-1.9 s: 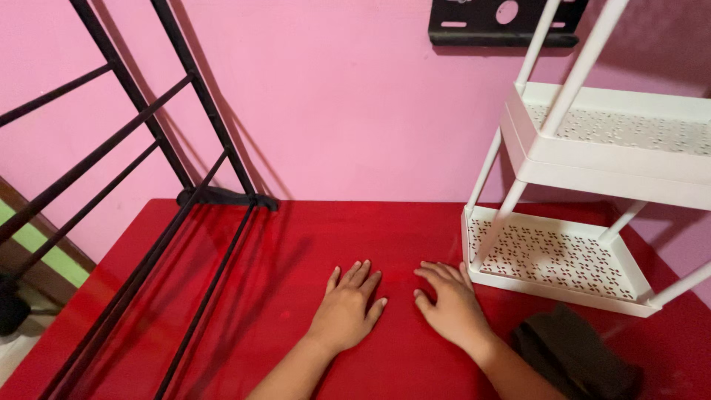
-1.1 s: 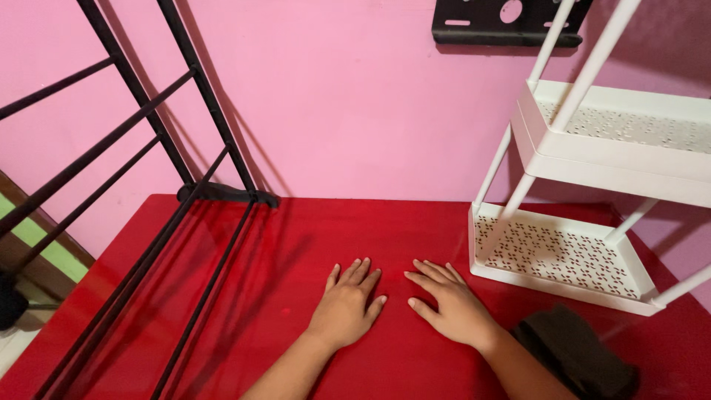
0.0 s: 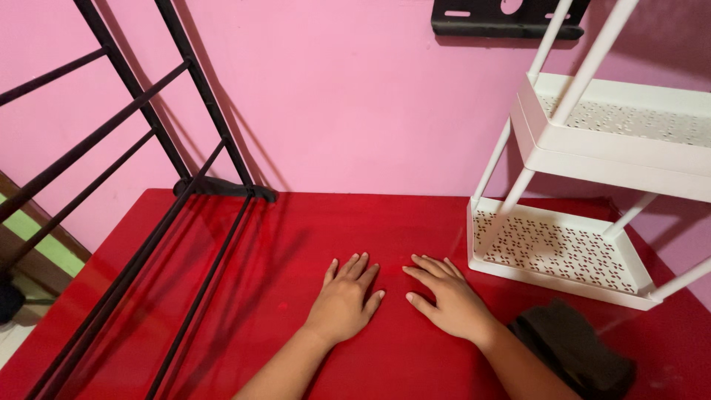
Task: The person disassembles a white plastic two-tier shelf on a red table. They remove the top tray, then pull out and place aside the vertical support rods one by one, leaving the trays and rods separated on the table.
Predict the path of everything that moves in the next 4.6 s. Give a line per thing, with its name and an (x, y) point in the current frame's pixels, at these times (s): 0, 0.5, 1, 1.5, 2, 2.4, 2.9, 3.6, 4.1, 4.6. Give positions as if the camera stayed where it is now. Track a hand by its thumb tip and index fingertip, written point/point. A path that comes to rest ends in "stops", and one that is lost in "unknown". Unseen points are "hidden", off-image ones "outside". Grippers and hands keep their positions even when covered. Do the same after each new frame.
white perforated plastic tray: hidden hidden hidden outside outside outside outside outside (383, 98) (382, 144)
white perforated plastic tray: (633, 120) (633, 120) (633, 120) (633, 120) (633, 120) (632, 126) (603, 116) (369, 175) (371, 244) (370, 268)
white plastic support rod: (594, 59) (594, 59) (594, 59) (594, 59) (594, 59) (596, 14) outside (227, 108) (271, 207) (282, 240)
white plastic support rod: (550, 36) (550, 36) (550, 36) (550, 36) (550, 36) outside (435, 24) (244, 72) (283, 176) (293, 201)
white plastic support rod: hidden hidden hidden outside outside outside outside (539, 103) (489, 200) (474, 238)
white plastic support rod: hidden hidden outside outside outside outside outside (476, 63) (448, 173) (440, 206)
left hand: (381, 294)/(373, 265) (380, 294)/(373, 266) (378, 295)/(372, 268) (381, 295)/(382, 279) (545, 181)/(515, 119) (550, 150)/(536, 101) (500, 139)/(493, 89) (273, 215)/(246, 187) (292, 277)/(276, 255) (296, 294)/(287, 280)
right hand: (408, 297)/(405, 268) (407, 297)/(404, 270) (412, 294)/(406, 270) (418, 303)/(406, 275) outside outside outside (465, 198)/(498, 162) (448, 265)/(473, 237) (438, 290)/(460, 263)

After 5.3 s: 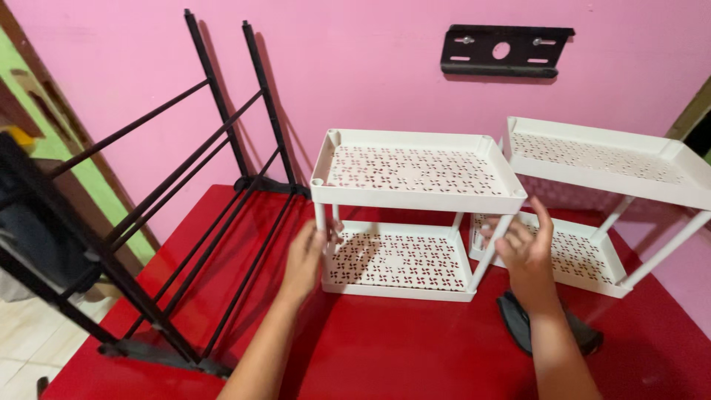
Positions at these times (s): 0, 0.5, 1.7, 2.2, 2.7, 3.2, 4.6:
white perforated plastic tray: (413, 170) (414, 161) (422, 157) (415, 153) (415, 153) (420, 150) (414, 161)
white perforated plastic tray: (396, 261) (394, 247) (402, 240) (400, 237) (398, 237) (400, 234) (389, 242)
white plastic support rod: (322, 239) (323, 234) (330, 219) (323, 201) (329, 213) stops
white plastic support rod: (336, 211) (336, 202) (346, 190) (343, 189) (343, 190) (343, 190) (328, 206)
white plastic support rod: (490, 250) (488, 243) (491, 238) (487, 230) (485, 232) (484, 230) (487, 227)
white plastic support rod: (459, 220) (455, 209) (462, 208) (459, 200) (458, 204) (457, 198) (440, 203)
left hand: (322, 231)/(335, 226) (310, 191)/(333, 190) (319, 170)/(328, 198) (320, 171)/(322, 188) (320, 163)/(313, 140) (342, 168)/(326, 146) (307, 162)/(311, 163)
right hand: (494, 237)/(523, 201) (505, 196)/(499, 178) (518, 185)/(511, 168) (518, 182)/(497, 183) (514, 192)/(490, 194) (520, 182)/(498, 200) (512, 179)/(515, 155)

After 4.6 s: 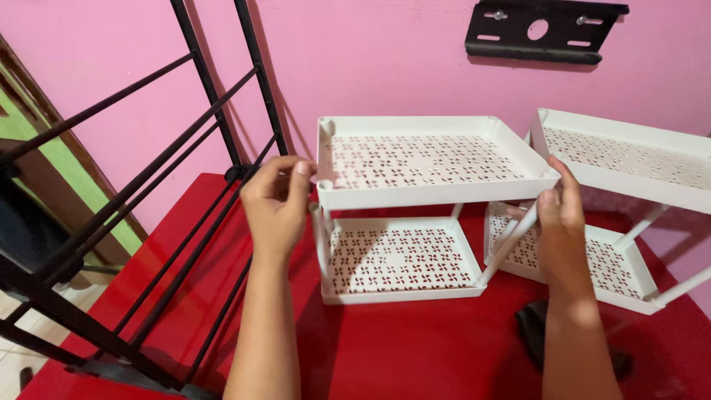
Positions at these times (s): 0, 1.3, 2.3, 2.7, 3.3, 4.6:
white perforated plastic tray: (428, 161) (438, 164) (487, 158) (487, 158) (486, 159) (473, 169)
white perforated plastic tray: (400, 261) (402, 273) (461, 268) (468, 263) (463, 264) (443, 263)
white plastic support rod: (322, 247) (436, 296) (559, 273) (542, 286) (578, 248) (556, 253)
white plastic support rod: (328, 216) (339, 232) (436, 273) (438, 268) (439, 265) (455, 291)
white plastic support rod: (511, 242) (519, 176) hidden hidden hidden hidden
white plastic support rod: (457, 211) hidden (403, 157) (405, 158) (399, 156) (367, 166)
left hand: (304, 163)/(308, 163) (342, 182)/(358, 187) (457, 231)/(468, 249) (461, 230)/(474, 229) (464, 232)/(470, 230) (374, 187)/(366, 178)
right hand: (546, 188)/(549, 159) (464, 257)/(456, 206) (580, 218)/(567, 190) (492, 235)/(495, 209) (475, 233)/(466, 211) (509, 240)/(504, 232)

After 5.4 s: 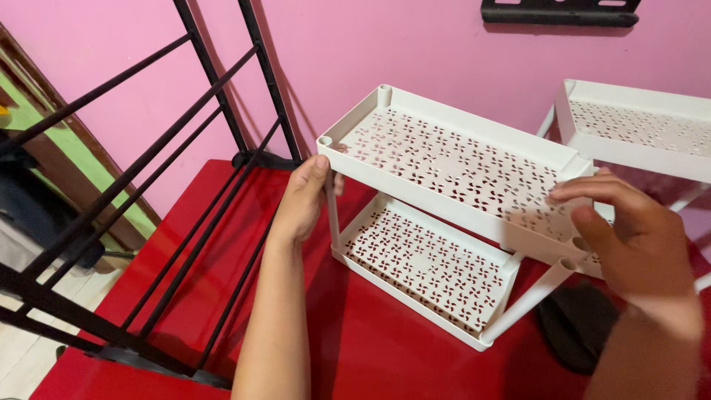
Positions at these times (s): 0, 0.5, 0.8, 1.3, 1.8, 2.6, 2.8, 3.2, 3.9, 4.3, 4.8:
white perforated plastic tray: (455, 169) (451, 165) (451, 170) (464, 160) (465, 119) (452, 143) (434, 166) (405, 198) (425, 204) stops
white perforated plastic tray: (424, 264) (422, 267) (421, 298) stops
white plastic support rod: (524, 239) (551, 222) (543, 220) stops
white plastic support rod: (528, 300) (529, 301) (572, 327) stops
white plastic support rod: (383, 193) (385, 192) (353, 193) stops
white plastic support rod: (332, 208) (327, 211) (327, 223) (315, 280) stops
left hand: (321, 154)/(348, 165) (325, 146)/(338, 165) (316, 153)/(345, 153) (278, 141)/(307, 139) (341, 183)/(330, 156) (341, 217)/(353, 202) (307, 183)/(327, 178) (329, 193)/(328, 185) (353, 216)/(345, 204) (359, 223)/(357, 211) (345, 217)/(349, 208)
right hand: (571, 214)/(559, 201) (540, 243)/(533, 224) (543, 247)/(544, 233) (619, 207)/(609, 204) (579, 190)/(581, 189) (499, 202)/(504, 195) (483, 209)/(484, 202) (455, 223)/(453, 212) (544, 209)/(522, 189) (553, 232)/(540, 224) (544, 242)/(541, 226)

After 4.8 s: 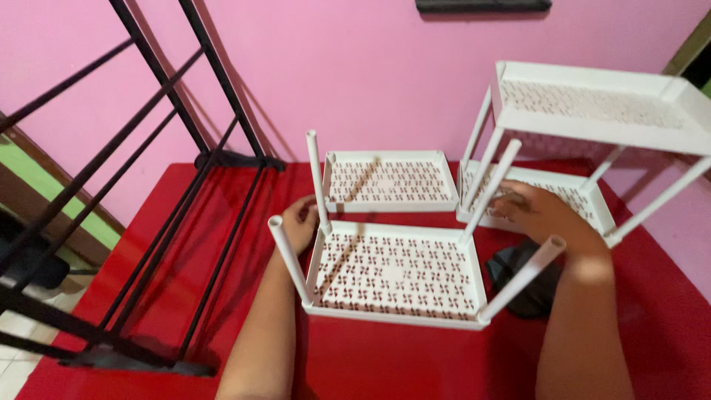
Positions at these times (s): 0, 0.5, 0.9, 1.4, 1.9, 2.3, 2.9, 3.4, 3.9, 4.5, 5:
white perforated plastic tray: (394, 273) (400, 275) (386, 293) stops
white plastic support rod: (492, 187) (501, 203) (494, 213) (474, 202) (473, 196) (473, 190) (474, 186) (470, 188) (441, 146) (380, 192) (380, 179)
white plastic support rod: (318, 180) (320, 186) (290, 210) (293, 196) stops
white plastic support rod: (291, 262) (303, 253) (278, 297) (269, 294) stops
left hand: (318, 207)/(320, 197) (319, 271)/(321, 243) (312, 348)/(304, 316) (314, 359)/(303, 345) (427, 271)/(413, 227) (417, 269)/(413, 229) (418, 268)/(415, 230) (416, 265)/(416, 230) (418, 268)/(416, 230) (417, 269)/(416, 231) (448, 342)/(447, 272)
right hand: (499, 208)/(496, 196) (513, 305)/(498, 293) (480, 327)/(487, 316) (454, 257)/(459, 238) (441, 241)/(455, 238) (445, 238)/(457, 237) (441, 237)/(459, 238) (446, 242)/(457, 239) (447, 209)/(454, 209) (447, 214)/(437, 198) (477, 334)/(481, 321)

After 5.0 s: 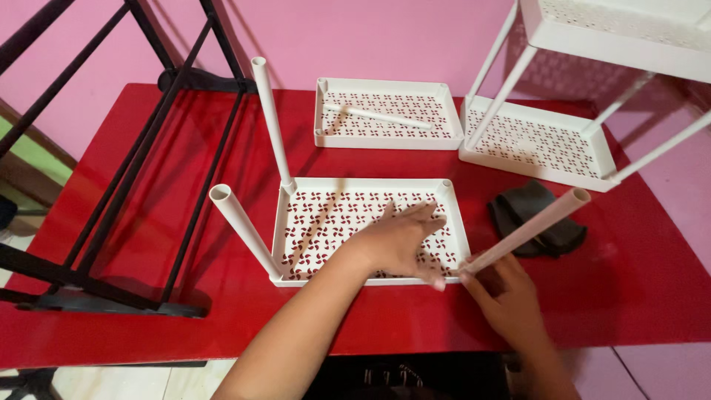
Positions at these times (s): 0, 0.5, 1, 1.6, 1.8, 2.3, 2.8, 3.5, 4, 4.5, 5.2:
left hand: (435, 283)/(437, 215) (437, 295)/(439, 228) stops
right hand: (464, 276)/(470, 264) (463, 268)/(471, 263) (465, 275)/(468, 269) (475, 237)/(473, 265) (473, 232)/(474, 264) (467, 251)/(492, 269) (457, 268)/(468, 247) (465, 272)/(466, 259) (468, 282)/(470, 255) (474, 277)/(469, 261) (474, 274)/(468, 263)

